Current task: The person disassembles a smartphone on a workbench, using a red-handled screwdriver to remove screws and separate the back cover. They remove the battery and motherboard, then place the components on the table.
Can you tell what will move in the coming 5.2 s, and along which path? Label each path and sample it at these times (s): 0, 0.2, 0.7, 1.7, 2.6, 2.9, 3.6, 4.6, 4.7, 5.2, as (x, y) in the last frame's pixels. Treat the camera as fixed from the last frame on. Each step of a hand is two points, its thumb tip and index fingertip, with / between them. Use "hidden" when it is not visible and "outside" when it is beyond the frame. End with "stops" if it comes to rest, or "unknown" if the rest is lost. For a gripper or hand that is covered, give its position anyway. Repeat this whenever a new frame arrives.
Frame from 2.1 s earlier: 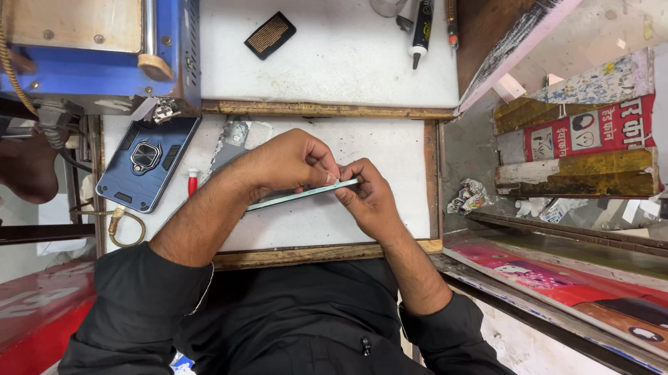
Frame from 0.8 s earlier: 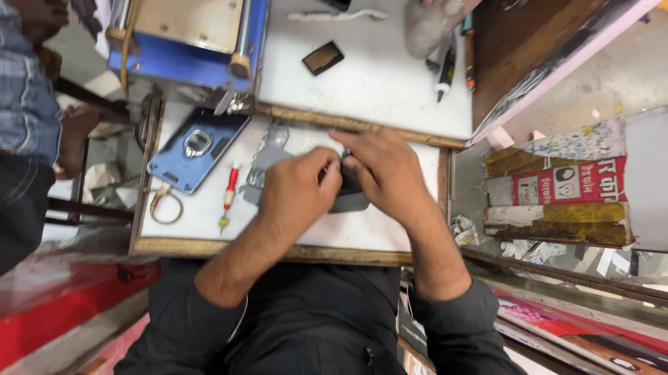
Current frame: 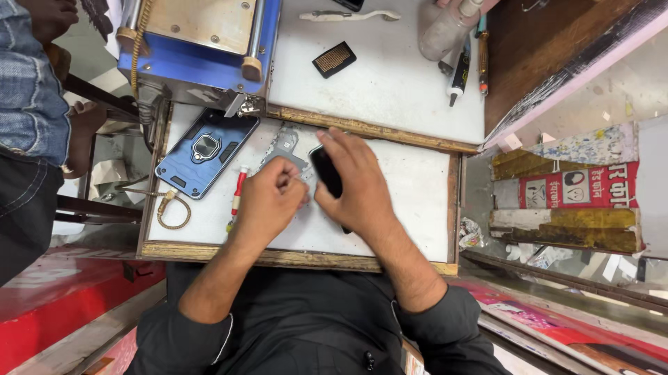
smartphone body with screen: (332, 182) (355, 178) (388, 184) (320, 193) (334, 187) (336, 185) (337, 184) (354, 196) stops
mint phone back housing: (317, 167) (346, 169) (388, 184) (322, 186) (344, 184) (345, 183) (347, 182) (361, 186) (363, 186) (357, 192)
red-handled screwdriver: (237, 197) (235, 192) (232, 183) hidden (233, 180) stops
small SIM tray: hidden (266, 187) (281, 181) stops
left hand: (299, 180)/(297, 180) (273, 191)/(271, 187) (232, 196)/(216, 187) (315, 178)/(301, 151) (348, 170)/(339, 143) (349, 173)/(339, 142) (352, 177)/(345, 138) (364, 217)/(339, 153) (362, 213)/(345, 157) (356, 213)/(379, 184)
right hand: (322, 184)/(323, 132) (343, 173)/(349, 129) (411, 180)/(441, 156) (366, 214)/(338, 201) (352, 221)/(347, 199) (354, 215)/(352, 187) (352, 210)/(352, 183) (387, 200)/(379, 189) (390, 202)/(382, 190) (398, 224)/(388, 199)

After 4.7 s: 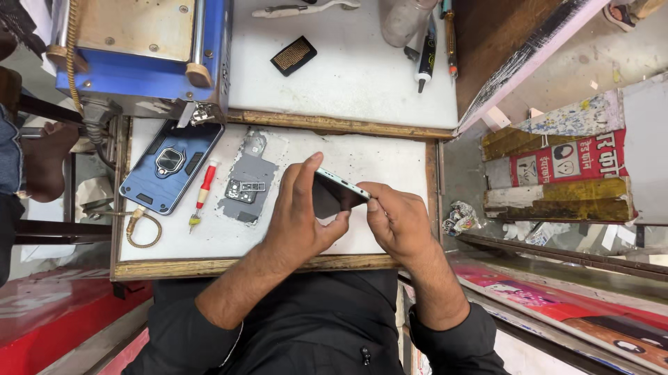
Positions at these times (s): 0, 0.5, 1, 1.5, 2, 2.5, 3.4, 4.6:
smartphone body with screen: (334, 196) (334, 196) (339, 202) (295, 197) (310, 206) (326, 209) (340, 195) (340, 207)
mint phone back housing: (340, 183) (335, 190) (341, 195) (295, 195) (310, 204) (329, 204) (344, 179) (340, 195)
left hand: (343, 210)/(316, 155) (339, 210)/(354, 180) (335, 216)/(347, 174) (281, 189)/(261, 164) (302, 198)/(280, 173) (344, 219)/(331, 180) (360, 212)/(319, 145) (321, 211)/(357, 188)
right hand: (369, 197)/(360, 185) (379, 218)/(366, 194) (387, 221)/(372, 196) (353, 226)/(343, 208) (354, 231)/(342, 215) (360, 232)/(346, 213) (374, 200)/(368, 177) (395, 223)/(379, 197)

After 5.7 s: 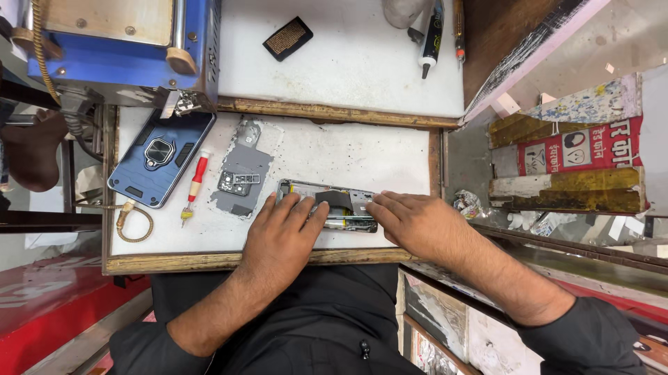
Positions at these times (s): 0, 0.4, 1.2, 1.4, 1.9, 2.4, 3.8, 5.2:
smartphone body with screen: (328, 214) (328, 216) (326, 216) (326, 216) (326, 216) (327, 213) (338, 200) (333, 193)
mint phone back housing: (330, 200) (330, 205) (335, 182) (334, 187) (336, 185) (324, 162) (254, 172) (254, 172)
white and yellow phone battery: (326, 221) (321, 218) (317, 214) (317, 214) (317, 214) (318, 212) (330, 201) (332, 202)
phone motherboard: (361, 224) (359, 230) (356, 219) (356, 219) (356, 219) (360, 217) (372, 193) (335, 160)
left hand: (310, 226)/(319, 204) (303, 233)/(317, 212) (288, 181)/(286, 163) (284, 186)/(286, 165) (287, 186)/(289, 169) (279, 181)/(276, 168) (211, 215)/(194, 194) (317, 249)/(313, 224)
right hand: (388, 226)/(373, 204) (385, 229)/(372, 211) (376, 207)/(383, 205) (353, 216)/(358, 204) (354, 214)/(359, 208) (361, 252)/(367, 204) (382, 221)/(373, 174) (358, 190)/(357, 172)

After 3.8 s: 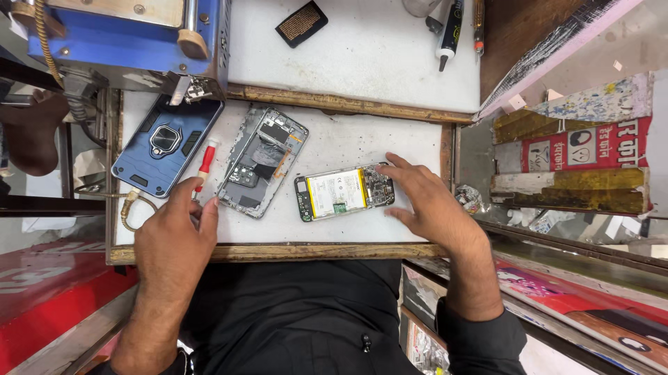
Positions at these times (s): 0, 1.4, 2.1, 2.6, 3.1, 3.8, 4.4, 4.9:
smartphone body with screen: (344, 193) (339, 186) (339, 186) (340, 185) (340, 182) (334, 179) (328, 187) (326, 186)
white and yellow phone battery: (336, 194) (338, 196) (338, 196) (338, 195) (339, 185) (331, 182) (323, 192) (321, 193)
phone motherboard: (379, 186) (342, 152) (342, 153) (343, 152) (343, 149) (344, 149) (348, 165) (347, 164)
left hand: (215, 204)/(198, 182) (322, 242)/(318, 217) (324, 243)/(323, 212) (325, 239)/(322, 213) (360, 205)/(351, 201) (340, 204)/(336, 198) (341, 219)/(327, 214) (339, 220)/(327, 214)
right hand: (388, 215)/(381, 168) (364, 183)/(365, 165) (360, 179)/(367, 168) (377, 195)/(371, 183) (369, 195)/(366, 166) (347, 215)/(355, 165) (359, 196)/(358, 169) (345, 206)/(355, 172)

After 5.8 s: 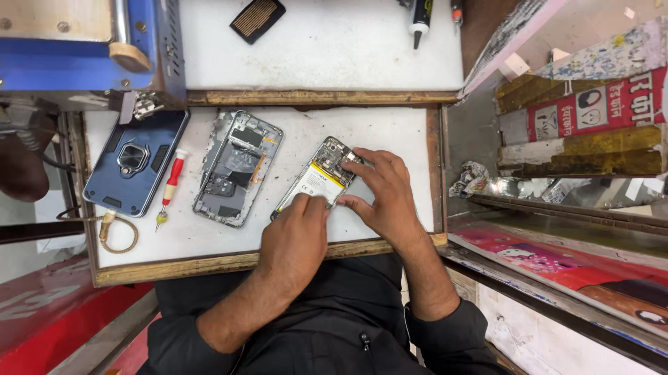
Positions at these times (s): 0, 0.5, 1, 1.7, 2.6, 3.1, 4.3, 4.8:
smartphone body with screen: (315, 182) (315, 183) (316, 183) (318, 188) (321, 189) (326, 192) (321, 192) (327, 190)
white and yellow phone battery: (311, 190) (310, 191) (312, 188) (252, 189) (214, 161) stops
left hand: (327, 216)/(321, 205) (331, 222)/(336, 207) (330, 208)/(323, 207) (226, 194)/(235, 200) (288, 238)/(285, 207) (307, 235)/(301, 220) (317, 161)/(333, 136) (303, 239)/(305, 225)
right hand: (337, 204)/(346, 164) (341, 201)/(345, 165) (339, 202)/(344, 161) (345, 196)/(349, 162) (375, 171)/(374, 157) (357, 186)/(357, 158) (332, 204)/(357, 145) (343, 200)/(347, 160)

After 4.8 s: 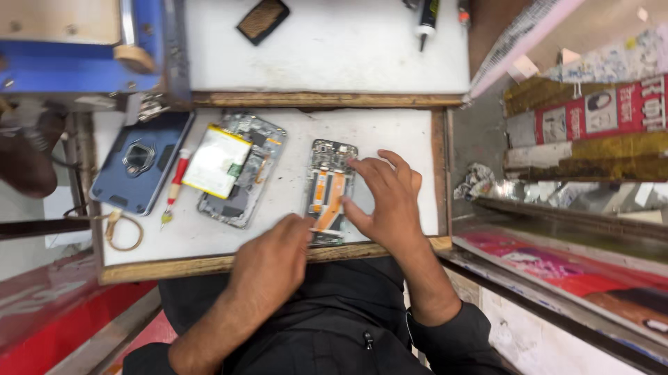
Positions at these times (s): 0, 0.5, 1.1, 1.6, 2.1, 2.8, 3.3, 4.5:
smartphone body with screen: (330, 192) (353, 194) stops
phone motherboard: (334, 156) (322, 196) (318, 200) (318, 201) (316, 201) (316, 201) (320, 202) (322, 200)
left hand: (306, 240)/(308, 226) (271, 219)/(271, 202) (141, 119)/(127, 124) (292, 197)/(291, 186) (295, 193)/(295, 182) (291, 185)/(295, 180) (303, 189)/(309, 183) (333, 230)/(317, 173)
right hand: (346, 201)/(351, 162) (348, 183)/(330, 172) (326, 228)/(329, 177) (325, 229)/(329, 179) (322, 230)/(327, 179) (323, 232)/(328, 174) (325, 232)/(327, 175) (352, 222)/(342, 179)

